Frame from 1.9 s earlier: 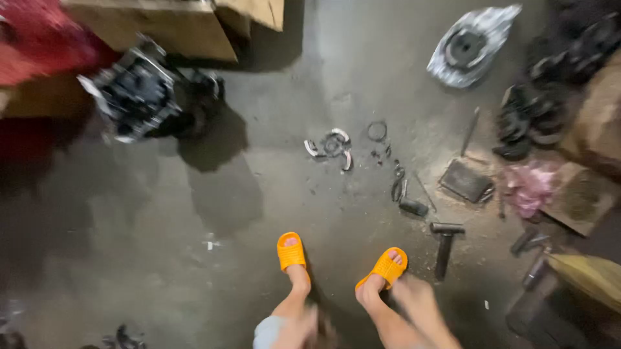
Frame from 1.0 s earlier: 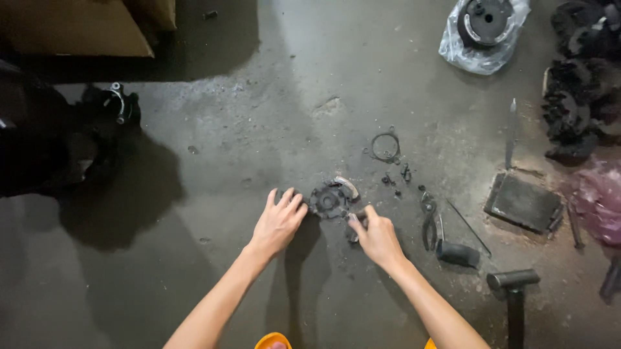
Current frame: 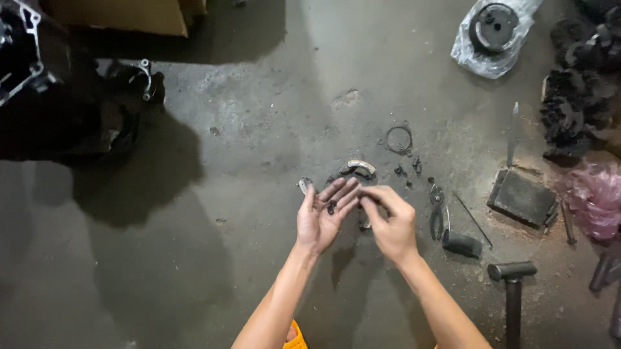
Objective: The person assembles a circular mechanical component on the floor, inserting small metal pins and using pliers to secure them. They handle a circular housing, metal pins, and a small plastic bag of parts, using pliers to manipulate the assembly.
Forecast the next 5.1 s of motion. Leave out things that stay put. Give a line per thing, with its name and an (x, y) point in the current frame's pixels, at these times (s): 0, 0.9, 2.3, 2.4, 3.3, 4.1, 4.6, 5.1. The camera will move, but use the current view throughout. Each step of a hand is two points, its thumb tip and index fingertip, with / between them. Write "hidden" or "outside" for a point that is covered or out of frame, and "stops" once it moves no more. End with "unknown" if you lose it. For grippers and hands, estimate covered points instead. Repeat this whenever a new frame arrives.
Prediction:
left hand: (306, 183)/(340, 179) (329, 209)/(330, 199) (322, 211)/(325, 201) (315, 215)/(318, 203) (316, 213)/(320, 211) (318, 219)/(327, 218) (313, 221)/(321, 218) (316, 184)/(314, 163)
right hand: (365, 198)/(359, 190) (377, 186)/(378, 181) (343, 195)/(343, 190) (346, 184)/(344, 179) (340, 199)/(336, 193) (352, 199)/(349, 191) (346, 205)/(344, 197) (373, 201)/(381, 194)

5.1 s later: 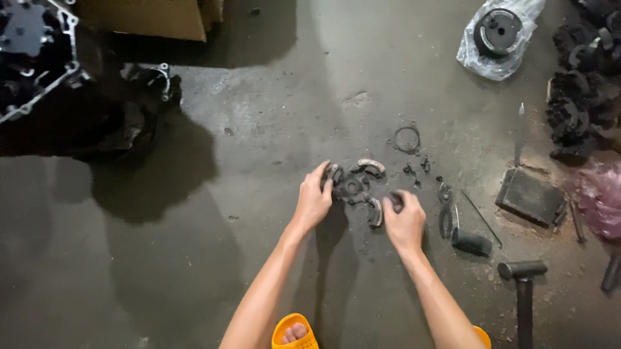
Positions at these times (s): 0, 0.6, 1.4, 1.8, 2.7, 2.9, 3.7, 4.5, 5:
circular three-shoe clutch assembly: (352, 187) (356, 189) (354, 192) (347, 180) (353, 183) (354, 182) (351, 188) (367, 188) (377, 187)
left hand: (330, 183)/(327, 163) (352, 219)/(338, 167) (339, 209)/(344, 168) (350, 209)/(321, 166) (361, 203)/(333, 168) (361, 200)/(334, 167) (354, 214)/(335, 170) (355, 213)/(363, 167) (369, 206)/(373, 181)
right hand: (384, 202)/(392, 195) (379, 172)/(385, 161) (371, 198)/(377, 203) (372, 169)/(376, 167) (371, 170)/(379, 169) (370, 174)/(379, 175) (367, 174)/(373, 171) (421, 181)/(426, 178) (402, 195)/(400, 186)

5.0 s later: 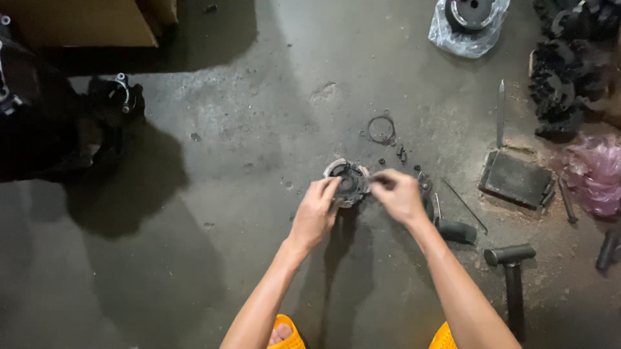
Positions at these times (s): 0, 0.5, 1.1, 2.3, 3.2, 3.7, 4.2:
circular three-shoe clutch assembly: (345, 183) (342, 180) (335, 198) (329, 181) (321, 179) (329, 175) (326, 174)
left hand: (339, 203)/(339, 178) (349, 198)/(344, 198) (356, 223)/(327, 185) (314, 187)/(316, 176) (322, 205)/(308, 184) stops
right hand: (372, 188)/(370, 180) (381, 182)/(378, 175) (364, 190)/(370, 199) (347, 183)/(351, 188) (312, 183)/(321, 181) (317, 182)/(326, 183) (314, 179)/(317, 179)

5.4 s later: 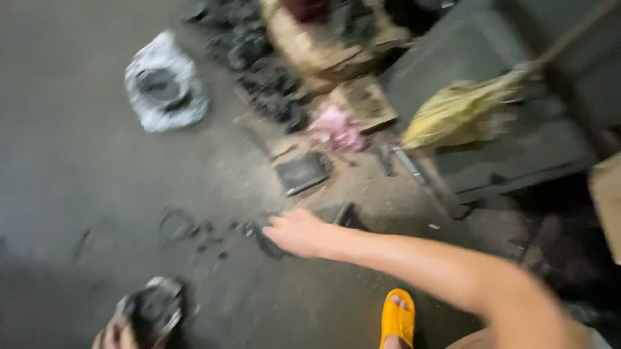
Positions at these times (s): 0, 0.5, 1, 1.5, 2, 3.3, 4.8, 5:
small clear plastic parts bag: hidden (521, 138) (358, 211) (176, 293) (186, 301) (132, 331) outside outside
right hand: (284, 238)/(285, 233) (508, 144)/(531, 133) unknown

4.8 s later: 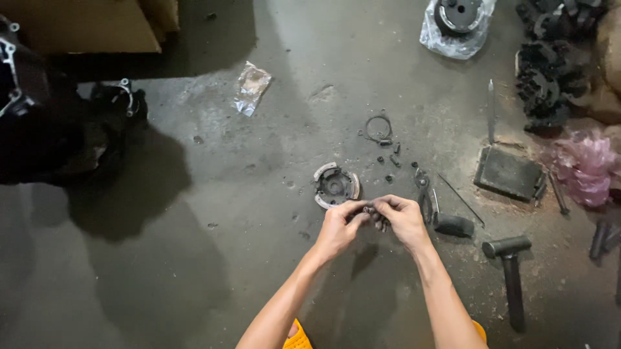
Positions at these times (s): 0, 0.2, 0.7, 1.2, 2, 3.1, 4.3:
circular three-shoe clutch assembly: (336, 186) (336, 186) (336, 186) (335, 182) (348, 183) (329, 174) (339, 183)
left hand: (366, 218)/(368, 205) (359, 235)/(353, 227) (340, 218)/(343, 214) (335, 200)/(334, 198) (362, 195)/(336, 159) (339, 190)/(333, 191) (351, 216)/(354, 200)
right hand: (376, 203)/(374, 204) (379, 208)/(380, 202) (359, 210)/(359, 203) (346, 189)/(358, 173) (374, 209)/(369, 191) (366, 174)/(363, 167) (366, 207)/(363, 205)

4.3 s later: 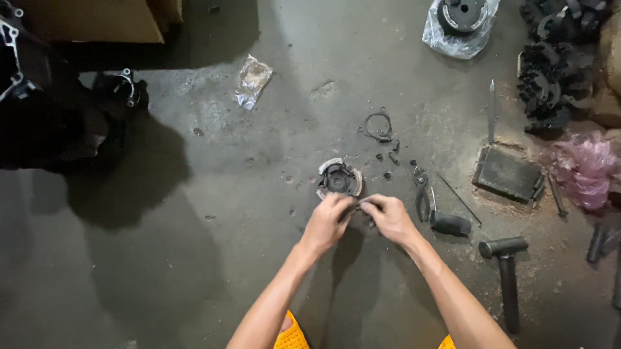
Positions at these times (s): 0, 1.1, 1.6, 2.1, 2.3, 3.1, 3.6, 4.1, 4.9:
circular three-shoe clutch assembly: (339, 180) (343, 183) (343, 182) (347, 190) (347, 198) (353, 196) (353, 194) (346, 193) (353, 199)
thin metal hook rod: (459, 199) hidden (432, 206) (377, 210) (365, 197) (349, 199) (346, 196) hidden hidden
left hand: (349, 214)/(353, 199) (342, 202)/(340, 198) (338, 198)/(338, 195) (342, 215)/(337, 166) (348, 218)/(331, 177) (344, 202)/(337, 183) (342, 201)/(336, 188) (341, 201)/(335, 190) (325, 195)/(321, 184)
right hand: (365, 206)/(362, 203) (447, 183)/(447, 178) (429, 225)/(427, 218) (386, 211)/(387, 209) (377, 201)/(380, 202) (360, 208)/(357, 209) (358, 208)/(354, 209) (350, 209)/(355, 207) (381, 251)/(385, 241)

